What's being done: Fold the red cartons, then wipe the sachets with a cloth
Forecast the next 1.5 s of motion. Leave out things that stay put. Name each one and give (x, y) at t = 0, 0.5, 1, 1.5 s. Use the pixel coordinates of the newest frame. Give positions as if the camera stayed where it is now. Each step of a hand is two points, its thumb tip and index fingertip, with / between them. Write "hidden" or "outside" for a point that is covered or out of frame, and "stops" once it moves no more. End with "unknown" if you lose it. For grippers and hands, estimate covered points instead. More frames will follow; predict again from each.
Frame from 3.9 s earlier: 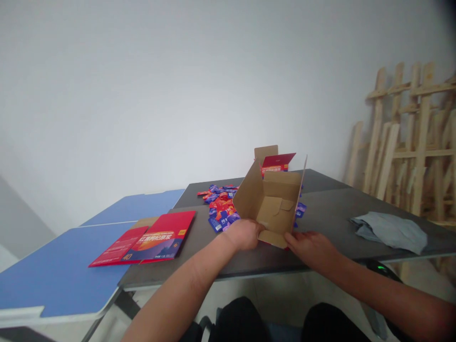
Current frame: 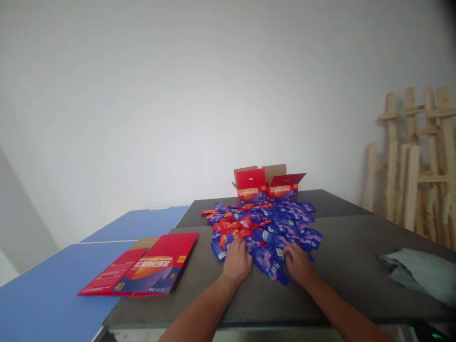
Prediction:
red cardboard carton: (144, 266) (144, 266) (146, 262) (168, 198)
left hand: (246, 253)/(248, 244) (227, 244)/(228, 238) (186, 266)/(178, 259) (179, 218)/(175, 212)

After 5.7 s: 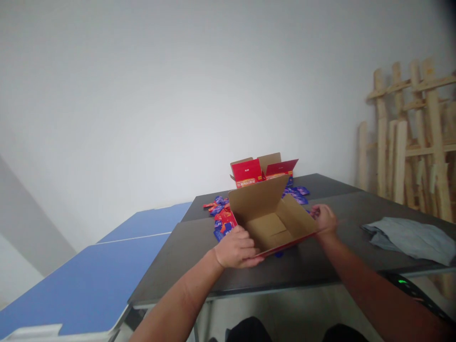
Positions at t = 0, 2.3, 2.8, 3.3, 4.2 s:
red cardboard carton: (272, 222) (276, 220) (274, 218) (266, 190) (210, 180)
left hand: (260, 262)/(255, 254) (255, 246)/(254, 240) (247, 244)/(247, 227) (215, 225)/(217, 224) (214, 226)/(218, 225)

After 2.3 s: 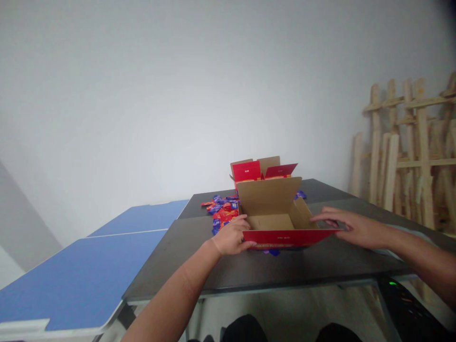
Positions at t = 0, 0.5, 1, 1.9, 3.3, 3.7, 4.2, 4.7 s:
red cardboard carton: (279, 219) (277, 217) (270, 190) (210, 179) (221, 182) stops
left hand: (256, 245)/(255, 240) (248, 242)/(249, 226) (214, 224)/(215, 223) (212, 225)/(216, 224) (213, 226)/(214, 223) (213, 225)/(214, 223) stops

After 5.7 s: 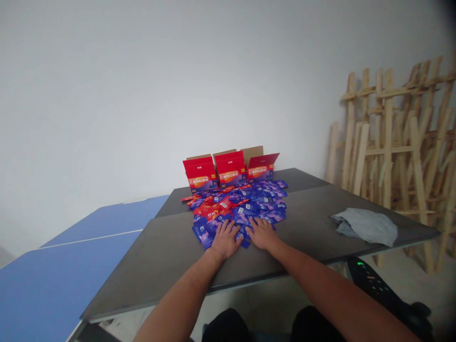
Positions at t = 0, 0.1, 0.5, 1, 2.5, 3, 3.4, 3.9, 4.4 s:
pile of purple and red sachets: (239, 208) (239, 208) (236, 209) (237, 209) (233, 214) (229, 212) (227, 210) (227, 206) (228, 210)
left hand: (242, 239)/(240, 227) (239, 239)/(237, 228) (225, 236)/(223, 226) (239, 240)/(240, 229) (258, 247)/(265, 236) (254, 248)/(251, 234) (229, 240)/(234, 229) (218, 236)/(223, 226) (222, 236)/(228, 230)
right hand: (247, 228)/(251, 219) (244, 228)/(248, 219) (235, 227)/(239, 219) (243, 222)/(243, 219) (256, 210)/(263, 207) (250, 212)/(258, 208) (241, 213)/(251, 208) (235, 221)/(241, 212) (252, 232)/(258, 217)

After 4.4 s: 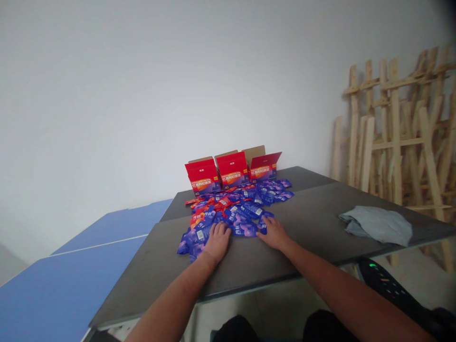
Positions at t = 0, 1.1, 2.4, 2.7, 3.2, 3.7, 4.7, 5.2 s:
grey cloth: (378, 225) (378, 225) (368, 225) (304, 219) (257, 232) (256, 236) (268, 226) (255, 235)
purple sachet: (261, 226) (268, 218) (248, 220) (247, 220) (243, 225) (244, 225) (253, 231) (241, 226)
left hand: (226, 238)/(232, 232) (254, 221)/(255, 222) (245, 215)/(255, 220) (243, 214)/(255, 217) (238, 213)/(247, 214) (243, 214)/(248, 214) (253, 221)/(258, 220) (236, 211)/(251, 216)
right hand: (257, 233)/(262, 218) (276, 217)/(273, 212) (362, 209)/(366, 210) (301, 214)/(292, 206) (254, 236)/(250, 233) (253, 238)/(246, 237) (268, 213)/(265, 209) (252, 237)/(248, 232)

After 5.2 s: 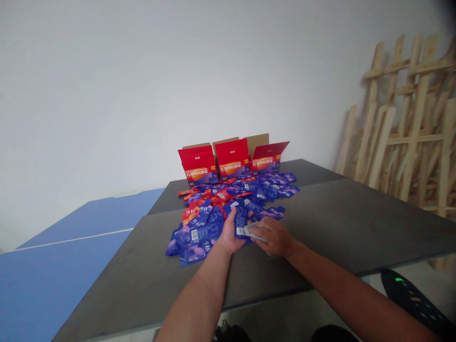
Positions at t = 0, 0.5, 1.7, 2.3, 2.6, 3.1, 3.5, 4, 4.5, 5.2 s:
grey cloth: (259, 238) (261, 241) (255, 241) (266, 235) (270, 231) (264, 232) (261, 241) (267, 233) (270, 230) (258, 244)
purple sachet: (241, 224) (249, 230) (243, 225) (253, 231) (256, 233) (242, 225) (246, 228) (253, 232) (247, 227) (249, 232)
left hand: (235, 207)/(252, 214) (249, 214)/(258, 225) (242, 210)/(250, 214) (257, 218)/(260, 211) (260, 223)/(264, 215) (238, 208)/(238, 206) (247, 211)/(250, 210) (258, 220)/(260, 216) (245, 211)/(254, 214) (252, 212)/(263, 219)
right hand: (254, 238)/(249, 233) (254, 232)/(249, 227) (251, 240)/(245, 235) (263, 216)/(260, 213) (268, 210)/(267, 208) (262, 223)/(258, 218) (254, 233)/(248, 229) (262, 220)/(257, 215) (267, 214)/(264, 210) (252, 236)/(246, 231)

